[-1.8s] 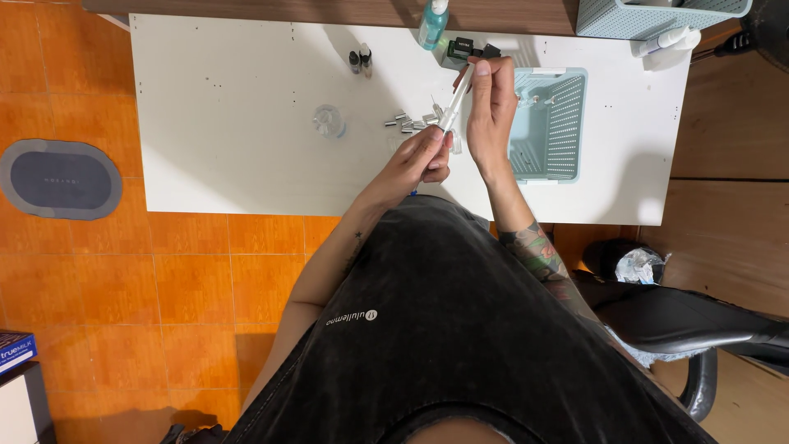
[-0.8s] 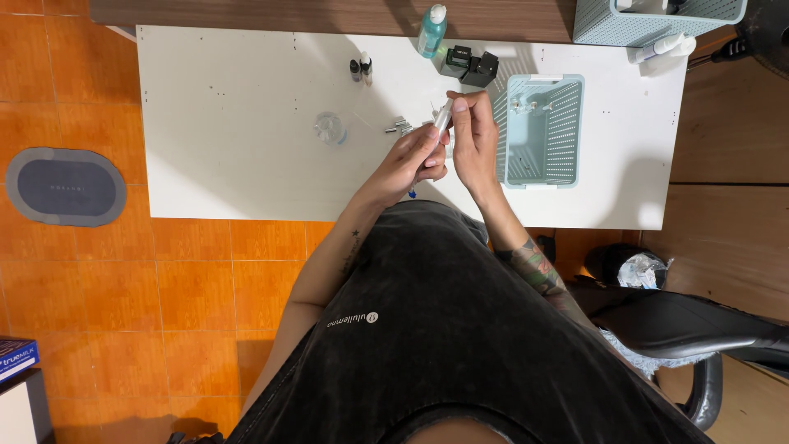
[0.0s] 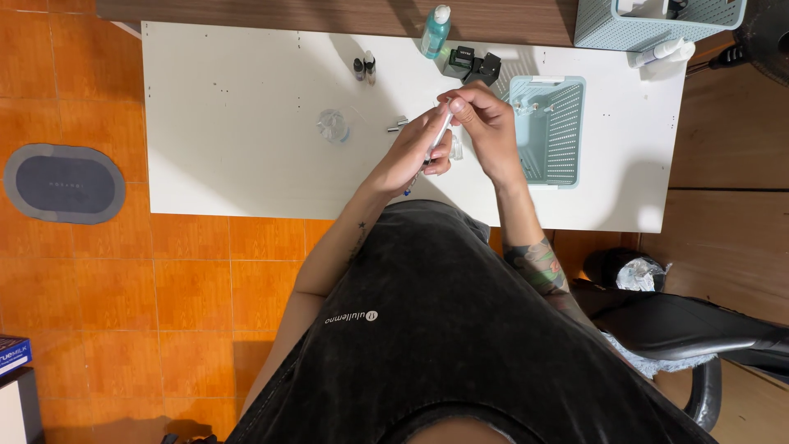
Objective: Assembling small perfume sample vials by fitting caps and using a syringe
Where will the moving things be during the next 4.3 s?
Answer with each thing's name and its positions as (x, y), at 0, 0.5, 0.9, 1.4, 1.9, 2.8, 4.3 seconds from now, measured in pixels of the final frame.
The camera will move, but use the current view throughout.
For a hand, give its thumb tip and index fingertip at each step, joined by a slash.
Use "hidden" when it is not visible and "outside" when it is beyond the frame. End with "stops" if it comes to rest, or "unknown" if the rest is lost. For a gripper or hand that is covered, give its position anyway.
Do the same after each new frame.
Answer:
clear plastic syringe with white plunger: (439, 131) (440, 127) (444, 121) (450, 117) (452, 117) (457, 116) (467, 98)
left hand: (440, 105)/(459, 124) (444, 108)/(455, 137) (450, 112)/(455, 138) (453, 105)/(451, 136) (453, 108)/(447, 138) (455, 115)/(450, 143) (437, 113)/(461, 127)
right hand: (453, 100)/(444, 101) (453, 99)/(438, 113) (457, 94)/(441, 106) (465, 82)/(455, 102) (473, 76)/(458, 92) (482, 69)/(471, 86) (460, 114)/(449, 95)

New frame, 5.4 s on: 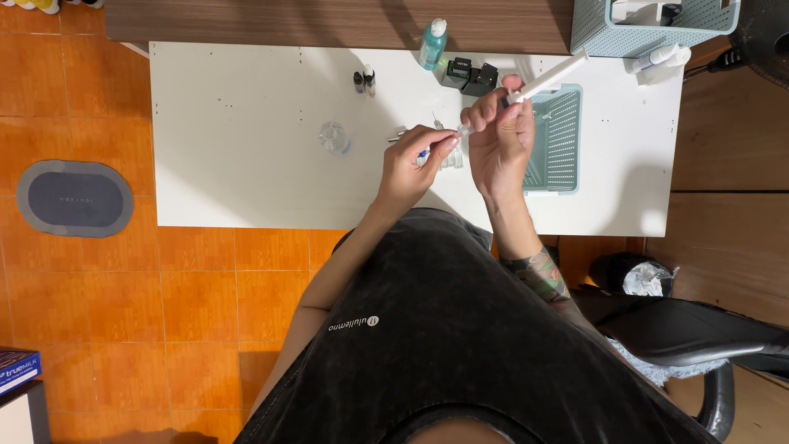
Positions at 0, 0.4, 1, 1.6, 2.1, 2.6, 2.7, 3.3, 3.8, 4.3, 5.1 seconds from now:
clear plastic syringe with white plunger: (520, 95) (530, 101) (454, 133) (443, 141) (452, 146) (450, 145) (450, 145) (448, 146) (449, 141) (445, 122) (477, 133)
thin clear tube with blue clamp: (423, 155) (428, 164) (419, 158) (431, 152) (420, 148) (416, 150) (416, 151) (415, 153) (420, 152) (411, 150) (341, 158)
left hand: (454, 142)/(456, 134) (462, 151)/(466, 150) (422, 140)/(436, 141) (430, 153)/(431, 142) (415, 140)/(416, 134) (404, 138)/(403, 135) (403, 136)/(400, 135) (407, 142)/(405, 141) (420, 147)/(417, 147) (411, 133)/(407, 131) (372, 178)/(371, 177)
right hand: (520, 105)/(500, 84) (533, 111)/(522, 90) (427, 166)/(432, 126) (420, 157)/(424, 153) (423, 158)/(421, 146) (420, 160)/(415, 146) (419, 161)/(414, 147) (418, 161)/(419, 154) (426, 153)/(428, 154) (438, 133)/(424, 128) (462, 133)/(464, 119)

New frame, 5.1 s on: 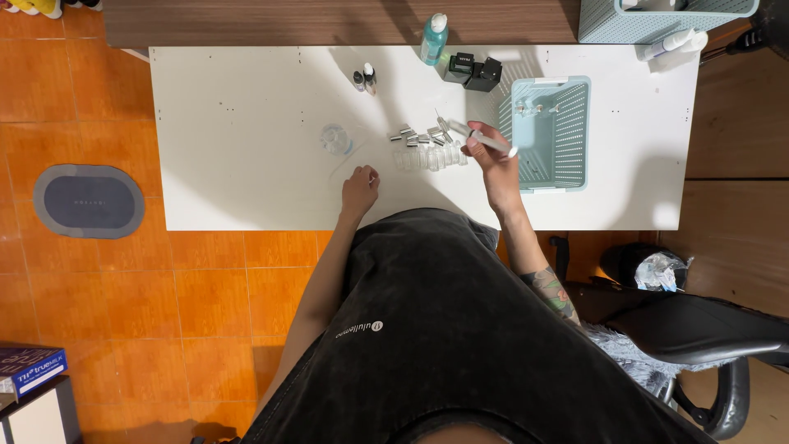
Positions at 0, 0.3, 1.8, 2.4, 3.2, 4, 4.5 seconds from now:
clear plastic syringe with white plunger: (481, 137) (469, 142) (479, 135) (494, 135) (492, 138) (480, 137) (498, 129)
thin clear tube with blue clamp: (345, 160) (353, 160) (377, 168) (346, 178) stops
small clear glass vial: (401, 160) (401, 160) (401, 160) (401, 160) (397, 161) (397, 156) (415, 149)
left hand: (377, 180)/(376, 178) (378, 182)/(376, 175) (374, 174)/(372, 164) (394, 177)/(385, 160) (402, 171)/(399, 151) (403, 160)/(394, 145) (428, 160)/(411, 133)
right hand: (466, 138)/(468, 122) (449, 176)/(467, 123) (476, 159)/(481, 118) (500, 154)/(495, 121) (498, 160)/(494, 125) (499, 160)/(479, 123) (536, 145)/(493, 114)

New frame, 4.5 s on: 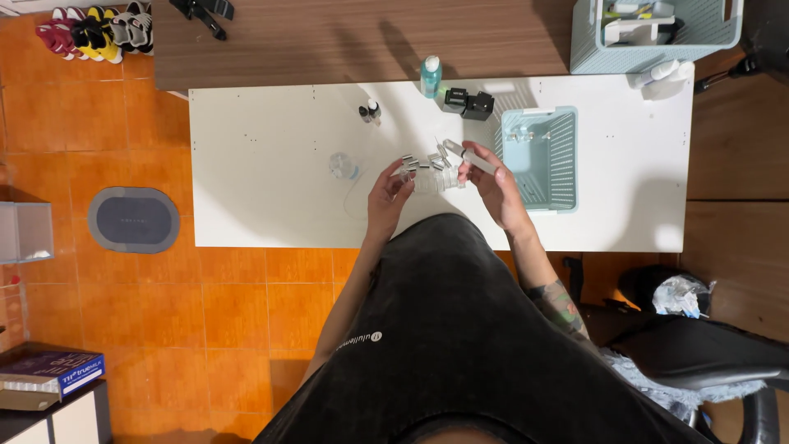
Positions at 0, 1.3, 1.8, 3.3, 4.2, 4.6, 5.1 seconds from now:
clear plastic syringe with white plunger: (471, 157) (529, 175) (530, 186) (517, 180) (514, 177) stops
small clear glass vial: (402, 174) (446, 166) (461, 177) stops
left hand: (413, 184)/(399, 160) (453, 175)/(444, 158) (472, 188)/(463, 168) (463, 192)/(458, 174) (463, 189)/(456, 172) stops
right hand: (502, 171)/(468, 143) (605, 184)/(520, 162) (608, 192)/(517, 173) (592, 177)/(508, 172) (586, 172)/(505, 168) (587, 167)/(507, 165) (592, 164)/(515, 166)

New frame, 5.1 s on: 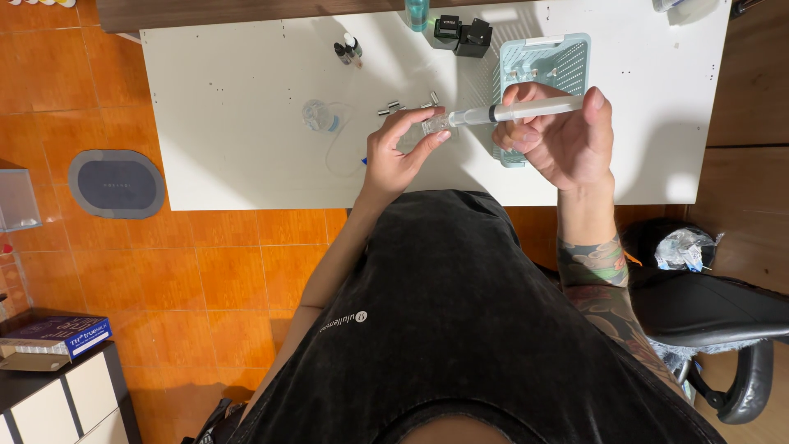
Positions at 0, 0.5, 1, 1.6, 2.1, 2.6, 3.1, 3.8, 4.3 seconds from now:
clear plastic syringe with white plunger: (508, 112) (509, 111) (506, 110) (504, 109) (498, 111) (435, 68) (305, 109) (301, 114) (307, 112)
small clear glass vial: (436, 123) (438, 122) (438, 121) (438, 121) (434, 121) (416, 140) (397, 162) stops
left hand: (449, 134)/(439, 109) (447, 132)/(442, 114) (446, 133)/(442, 112) (445, 132)/(440, 112) (445, 133)/(438, 108) (424, 148)/(420, 130) (407, 169)/(400, 151) (410, 169)/(399, 147) (414, 169)/(401, 147)
right hand: (603, 96)/(506, 104) (594, 90)/(510, 106) (585, 90)/(512, 105) (580, 89)/(512, 106) (576, 94)/(505, 101) (476, 55)/(437, 61) (305, 89)/(299, 106) (289, 111)/(293, 115) (298, 118)/(295, 119)

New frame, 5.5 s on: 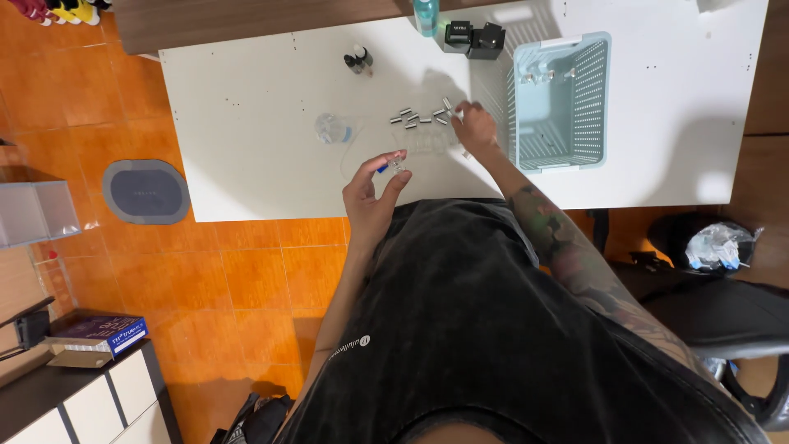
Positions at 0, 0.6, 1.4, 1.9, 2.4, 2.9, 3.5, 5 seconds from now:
small clear glass vial: (398, 164) (396, 162) (410, 161) (416, 166) (419, 165) (421, 161) (425, 160) (435, 163)
silver spray cap with dip tube: (456, 115) (447, 100) (463, 114) (428, 161) (435, 166) (440, 163) (435, 167) (447, 169)
left hand: (412, 173)/(397, 155) (410, 171)/(396, 151) (421, 171)/(412, 148) (429, 175)/(419, 152) (431, 173)/(422, 151) (432, 170)/(420, 149) (434, 168)/(424, 149) (445, 172)/(438, 153)
right hand: (454, 117)/(458, 111) (442, 102)/(451, 98) (460, 119)/(466, 95) (433, 163)/(425, 150) (436, 169)/(430, 159) (437, 165)/(430, 154) (432, 167)/(423, 159) (441, 175)/(433, 162)

